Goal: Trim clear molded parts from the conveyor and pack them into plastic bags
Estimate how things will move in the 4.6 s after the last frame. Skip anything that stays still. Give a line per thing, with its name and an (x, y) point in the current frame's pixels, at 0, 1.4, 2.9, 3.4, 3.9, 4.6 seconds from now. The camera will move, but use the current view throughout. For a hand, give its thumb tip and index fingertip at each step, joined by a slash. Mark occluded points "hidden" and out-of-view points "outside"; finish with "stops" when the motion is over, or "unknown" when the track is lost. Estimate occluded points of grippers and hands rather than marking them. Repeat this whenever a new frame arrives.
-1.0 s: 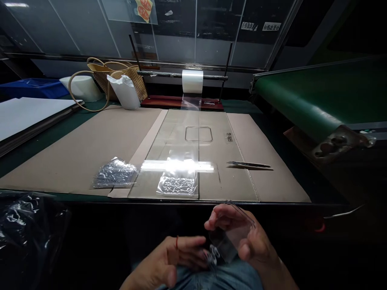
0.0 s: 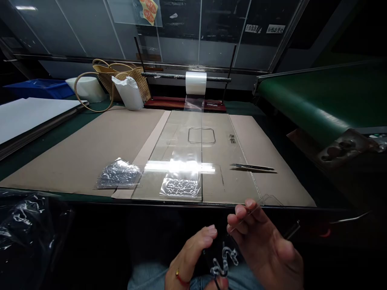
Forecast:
pale-handled craft knife: (253, 168) (247, 167) (225, 232) (215, 234) (232, 237) (209, 179)
clear molded plastic part: (212, 264) (186, 237) (195, 264) (193, 255) (211, 230) (189, 178)
clear molded plastic part: (269, 222) (253, 148) stops
film-covered clear molded part: (181, 188) (181, 188) (181, 188) (181, 188) (181, 188) (181, 201)
curvy clear plastic sprue: (226, 261) hidden (259, 162) stops
left hand: (219, 278)/(208, 236) (186, 245)/(187, 216) (196, 279)/(192, 241) (191, 272)/(188, 237) (194, 241)/(187, 204) (195, 218)/(197, 199)
right hand: (307, 262)/(256, 206) (236, 172)/(236, 172) (205, 276)/(215, 255) (204, 281)/(213, 249) (210, 251)/(204, 223) (195, 182)/(195, 171)

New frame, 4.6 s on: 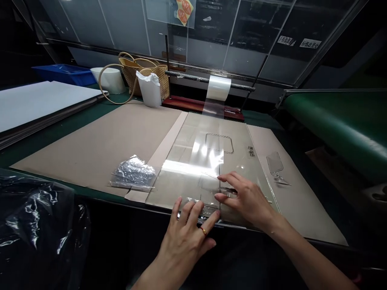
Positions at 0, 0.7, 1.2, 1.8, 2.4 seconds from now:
pale-handled craft knife: (233, 193) (230, 194) (259, 186) (329, 213) outside
clear molded plastic part: (209, 187) (200, 189) (202, 185) stops
clear molded plastic part: (275, 163) (275, 163) (275, 163) (262, 181) outside
curvy clear plastic sprue: (281, 180) (281, 180) (281, 180) (290, 204) outside
left hand: (214, 234)/(219, 213) (203, 238)/(213, 221) (198, 234)/(213, 219) (214, 254)/(223, 219) outside/(245, 275)
right hand: (218, 193)/(217, 180) (207, 194)/(204, 182) (235, 178)/(237, 166) (298, 206)/(288, 208) (285, 288)/outside

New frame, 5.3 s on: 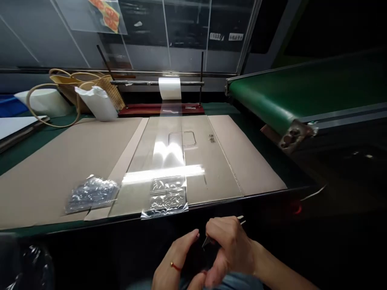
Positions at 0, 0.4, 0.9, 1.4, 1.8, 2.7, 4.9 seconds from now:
pale-handled craft knife: (225, 230) (223, 233) (220, 232) (218, 231) (216, 235) (214, 245) (231, 160)
clear molded plastic part: hidden (196, 252) (192, 252) (190, 252) (192, 253) (187, 247) hidden
right hand: outside/(216, 248) outside/(209, 249) (197, 284)/(210, 250) (195, 288)/(210, 248) (200, 281)/(215, 248) (198, 244)/(198, 251) unknown

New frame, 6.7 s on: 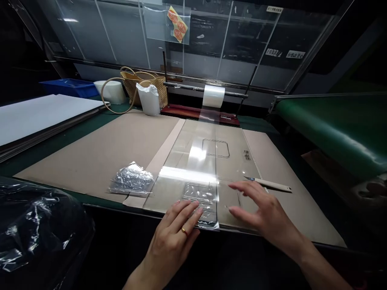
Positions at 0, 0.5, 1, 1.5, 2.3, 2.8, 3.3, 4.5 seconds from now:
pale-handled craft knife: (268, 184) (268, 184) (268, 184) (268, 184) (222, 200) (220, 203) (257, 215) (216, 200)
clear molded plastic part: (233, 199) (200, 160) stops
film-covered clear molded part: (198, 215) (198, 215) (198, 215) (198, 214) (198, 215) (197, 215) (145, 182) (133, 182)
left hand: (194, 229)/(206, 214) (189, 224)/(200, 213) (189, 224)/(200, 213) (188, 224)/(200, 214) (188, 227)/(199, 216) (188, 225)/(199, 215) (133, 193)/(141, 183) (182, 185)/(182, 191)
right hand: (232, 208)/(228, 187) (207, 168)/(204, 159) (205, 166)/(203, 158) (204, 167)/(202, 157) (229, 203)/(218, 199) (223, 205)/(214, 205) (259, 222)/(251, 209) (221, 198)/(216, 199)

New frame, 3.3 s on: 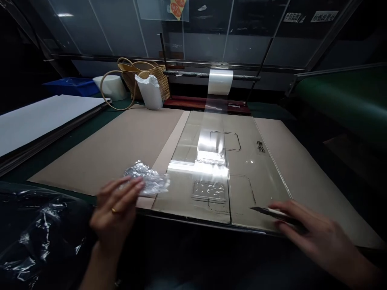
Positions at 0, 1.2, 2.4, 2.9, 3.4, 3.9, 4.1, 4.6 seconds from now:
pale-handled craft knife: (277, 214) (229, 198) (254, 186) (242, 207) (239, 220) (230, 221) (228, 223) (224, 223)
clear molded plastic part: (209, 191) (208, 187) (211, 210) stops
film-covered clear molded part: (151, 183) (140, 184) stops
clear plastic film strip: (213, 147) (213, 147) (218, 148) (218, 160) (213, 158) (212, 159) stops
left hand: (140, 194)/(146, 185) (191, 185)/(192, 190) (204, 216)/(219, 206) (202, 248)/(219, 238) (203, 249)/(216, 238) (201, 251)/(216, 238) (199, 255)/(216, 240) (200, 255)/(215, 242)
right hand: (280, 224)/(271, 209) (235, 197)/(229, 198) (269, 195)/(251, 183) (264, 219)/(246, 208) (254, 225)/(236, 215) (250, 228)/(234, 220) (250, 229)/(231, 220) (244, 226)/(226, 219)

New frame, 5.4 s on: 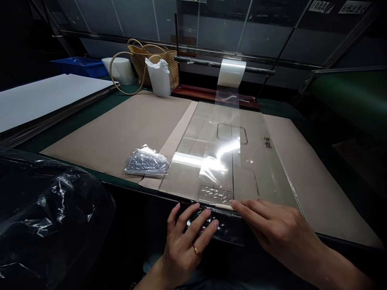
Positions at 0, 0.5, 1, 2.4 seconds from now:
pale-handled craft knife: (230, 207) (229, 206) (230, 209) (256, 218)
right hand: (253, 213)/(231, 204) (251, 212)/(230, 203) (253, 214)/(230, 205) (293, 235)/(259, 213)

